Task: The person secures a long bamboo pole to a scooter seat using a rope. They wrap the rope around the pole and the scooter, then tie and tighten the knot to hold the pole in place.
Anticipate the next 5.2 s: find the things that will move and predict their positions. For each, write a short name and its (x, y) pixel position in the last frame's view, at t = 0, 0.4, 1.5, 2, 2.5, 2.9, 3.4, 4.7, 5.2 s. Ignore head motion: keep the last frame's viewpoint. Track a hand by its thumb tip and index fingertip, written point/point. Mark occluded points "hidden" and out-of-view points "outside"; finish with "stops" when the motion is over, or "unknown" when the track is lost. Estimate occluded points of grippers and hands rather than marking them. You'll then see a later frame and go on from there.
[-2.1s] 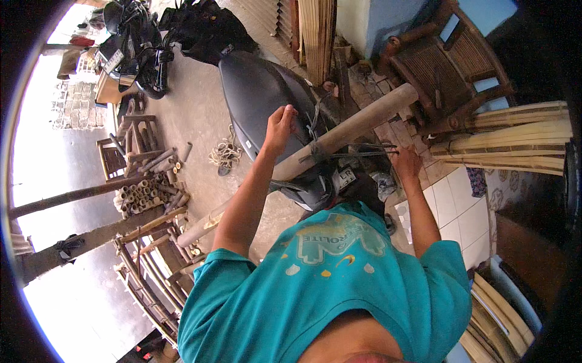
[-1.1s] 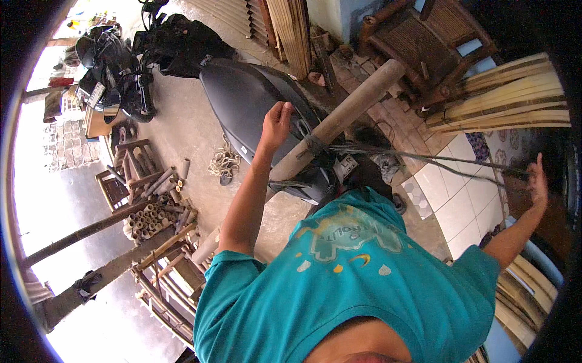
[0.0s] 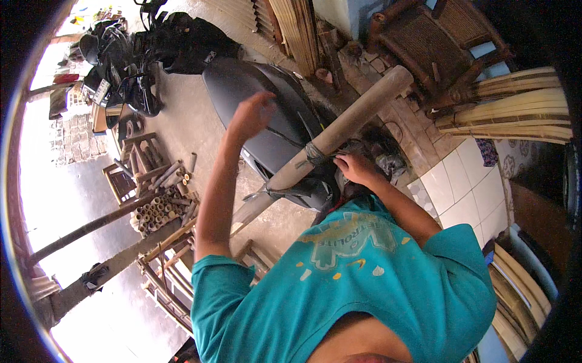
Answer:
black rubber rope: (316, 153) (314, 154) (317, 145) (311, 125) (291, 71) (306, 131) (304, 126) (312, 156) (312, 157)
left hand: (270, 109)/(268, 102) (290, 126)/(297, 134) (309, 149)/(304, 142) (322, 155)/(318, 147) (318, 148)/(315, 143) (316, 149)/(314, 146) (313, 149)/(312, 146) (278, 136)/(288, 144) (290, 135)/(292, 143)
right hand: (337, 160)/(339, 159) (344, 168)/(348, 168) (276, 134)/(295, 132) (297, 102)/(310, 90) outside (353, 140)/(346, 132) (301, 112)/(300, 107) (335, 175)/(336, 177) (321, 176)/(339, 186)

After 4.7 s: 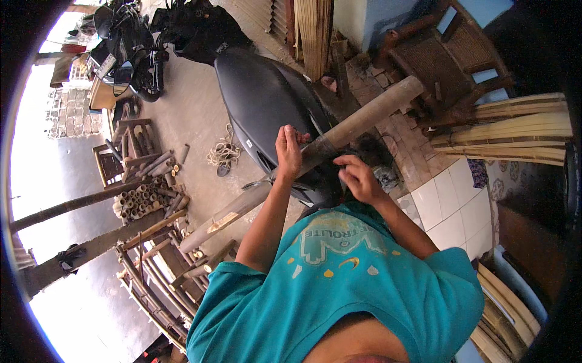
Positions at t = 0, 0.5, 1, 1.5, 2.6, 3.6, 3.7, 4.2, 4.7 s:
black rubber rope: (322, 149) (322, 150) (322, 146) (320, 137) (323, 155) (312, 157) (312, 158) (314, 156) (318, 151)
left hand: (290, 126)/(299, 136) (303, 127)/(303, 135) (306, 136)/(300, 138) (327, 154)/(320, 140) (317, 151)/(317, 148) (307, 146)/(308, 145) (306, 146)/(306, 147) (308, 134)/(306, 144) (319, 127)/(315, 139)
right hand: (343, 170)/(343, 173) (330, 169)/(345, 182) (332, 176)/(341, 171) (286, 136)/(296, 126) (338, 173)/(336, 165) (325, 180)/(322, 165) (326, 179)/(324, 163) (328, 177)/(326, 155) (325, 171)/(330, 150)

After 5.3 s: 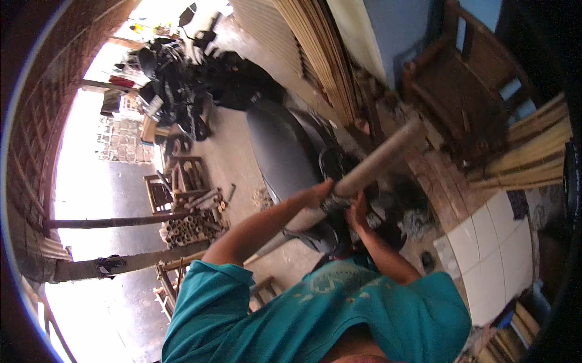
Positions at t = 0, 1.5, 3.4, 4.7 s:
black rubber rope: (335, 201) (341, 199) (357, 213) (333, 204)
left hand: (332, 182)/(334, 191) (335, 182)/(337, 192) (335, 200)/(326, 190) (318, 199)/(317, 195)
right hand: (347, 197)/(352, 186) (342, 206)/(348, 189) (431, 233)/(440, 234) (361, 222)/(365, 221)

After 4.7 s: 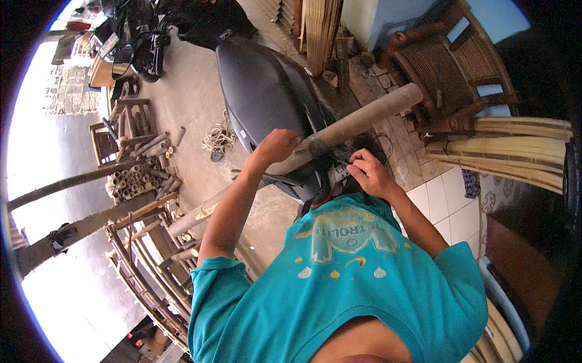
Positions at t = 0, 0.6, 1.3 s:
left hand: (299, 141)/(297, 138) (300, 115)/(303, 129) (306, 124)/(305, 131)
right hand: (351, 170)/(353, 170) (337, 148)/(352, 166) (326, 159)/(350, 165)

